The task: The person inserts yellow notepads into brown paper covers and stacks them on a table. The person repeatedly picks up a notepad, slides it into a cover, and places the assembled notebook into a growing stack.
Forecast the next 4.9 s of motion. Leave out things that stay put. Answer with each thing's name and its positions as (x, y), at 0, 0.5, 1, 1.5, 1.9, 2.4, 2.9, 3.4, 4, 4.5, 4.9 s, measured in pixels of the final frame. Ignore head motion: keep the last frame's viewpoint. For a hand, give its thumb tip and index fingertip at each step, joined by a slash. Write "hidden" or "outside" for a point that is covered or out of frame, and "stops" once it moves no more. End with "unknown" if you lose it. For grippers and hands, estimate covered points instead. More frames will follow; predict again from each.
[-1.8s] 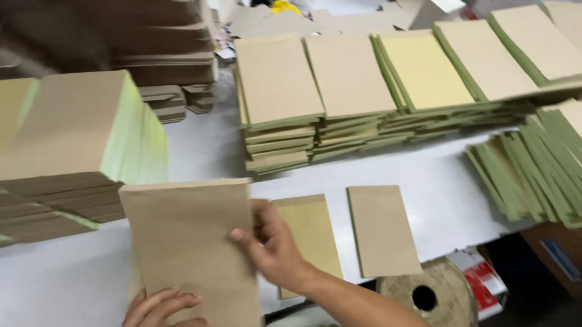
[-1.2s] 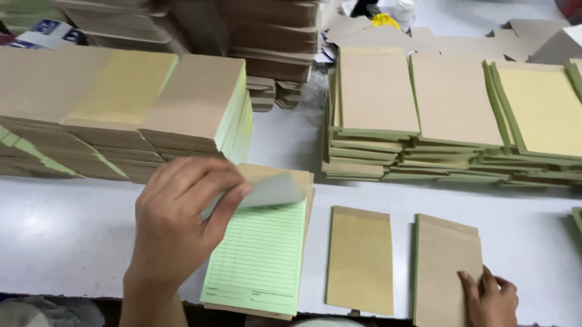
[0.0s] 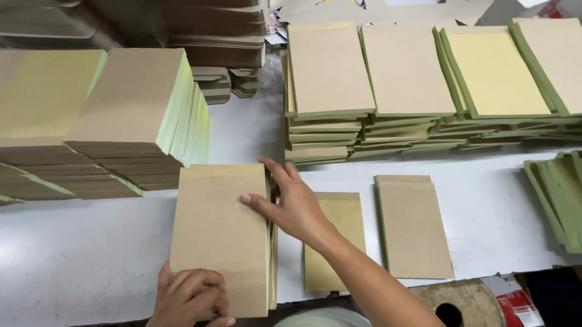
brown-covered notepad with green pages: (223, 240) (300, 232) (334, 245) stops
brown-covered notepad: hidden (216, 237) (214, 240) (212, 236) (237, 241) (320, 261) (428, 235) (420, 240) (423, 244) (423, 244) (410, 244)
yellowish-tan notepad: hidden hidden hidden hidden hidden (232, 238) (213, 245) (216, 244) (230, 243) (220, 236) (209, 234)
left hand: (233, 318)/(217, 309) (230, 314)/(222, 293) (182, 188)/(172, 184) (182, 214)/(172, 211) (228, 284)/(216, 238) (252, 306)/(243, 286) (203, 188)/(189, 187) (190, 157)/(175, 161) (226, 244)/(216, 242) (221, 285)/(212, 282) (224, 300)/(223, 269)
right hand: (244, 201)/(264, 159) (336, 214)/(361, 174) (342, 233)/(341, 211) (328, 220)/(334, 191) (276, 196)/(282, 172) (341, 244)/(352, 215) (451, 227)/(452, 205) (437, 230)/(443, 217) (380, 226)/(383, 209) (326, 216)/(334, 192) (384, 234)/(409, 211)

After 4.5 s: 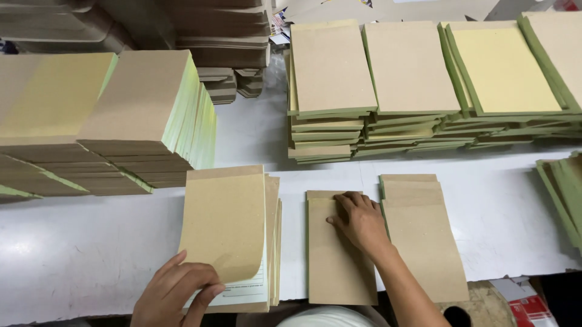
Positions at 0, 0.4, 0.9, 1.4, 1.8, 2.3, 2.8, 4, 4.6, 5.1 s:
brown-covered notepad: (425, 247) (414, 253) (412, 249) (410, 255) (412, 269) (423, 262) (502, 285) (524, 275) (494, 248) (437, 228)
left hand: (223, 284)/(215, 281) (227, 300)/(228, 269) (291, 294)/(303, 281) (271, 303)/(284, 292) outside/(294, 319) (382, 284)/(386, 278) (416, 283)/(414, 269) (430, 289)/(421, 280) (440, 282)/(425, 268) (431, 282)/(425, 270)
right hand: (332, 222)/(340, 198) (391, 242)/(416, 219) (400, 245)/(446, 229) (402, 247)/(451, 243) (416, 269)/(459, 263) (422, 275)/(444, 264) (514, 303)/(509, 293) (543, 297)/(540, 280) (509, 267)/(503, 252) (465, 252)/(437, 250)

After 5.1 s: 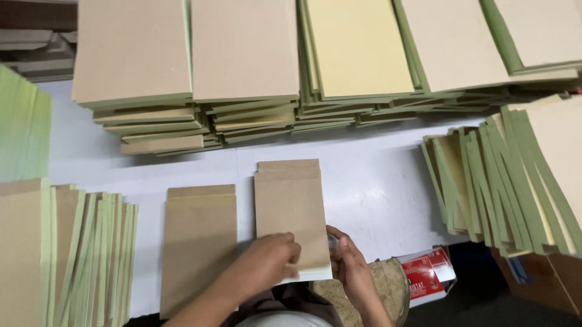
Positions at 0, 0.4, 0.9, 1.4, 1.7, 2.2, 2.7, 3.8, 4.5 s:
brown-covered notepad: (286, 192) (286, 192) (286, 192) (286, 192) (286, 192) (293, 221) (291, 217) hidden hidden
brown-covered notepad: (292, 225) (294, 231) (295, 229) (307, 238) (352, 248) (394, 228) (399, 207) (399, 268) (419, 253)
left hand: (296, 276)/(294, 263) (295, 165)/(288, 160) (315, 214)/(309, 211) (292, 211)/(295, 206) (284, 192)/(278, 161) (296, 223)/(297, 219) (301, 223)/(300, 213) (296, 197)/(295, 202) (316, 229)/(308, 221)
right hand: (344, 237)/(328, 232) (348, 235)/(331, 232) (354, 233)/(329, 231) (338, 261)/(345, 244) (384, 274)/(388, 257) (418, 263)/(426, 247) (416, 252)/(423, 235) (418, 290)/(429, 271) (444, 276)/(452, 254)

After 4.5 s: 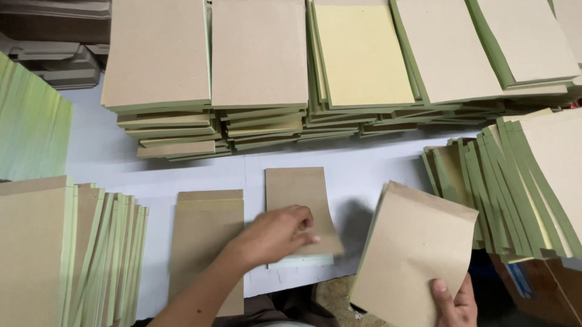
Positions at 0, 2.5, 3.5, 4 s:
brown-covered notepad: (414, 259) hidden (220, 272) (220, 272)
yellowish-tan notepad: (29, 256) (21, 278) outside outside
brown-covered notepad: hidden hidden (7, 258) outside
left hand: (316, 233)/(307, 227) outside outside outside

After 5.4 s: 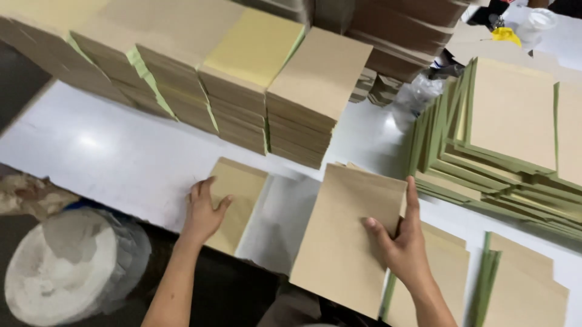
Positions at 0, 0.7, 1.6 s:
yellowish-tan notepad: (233, 205) (243, 250) (238, 221)
brown-covered notepad: (348, 238) (257, 228) hidden
left hand: (238, 201)/(220, 180) (250, 227)/(246, 201) (236, 191)/(227, 171)
right hand: (369, 220)/(409, 180) (292, 224)/(304, 197) (331, 261)/(343, 239)

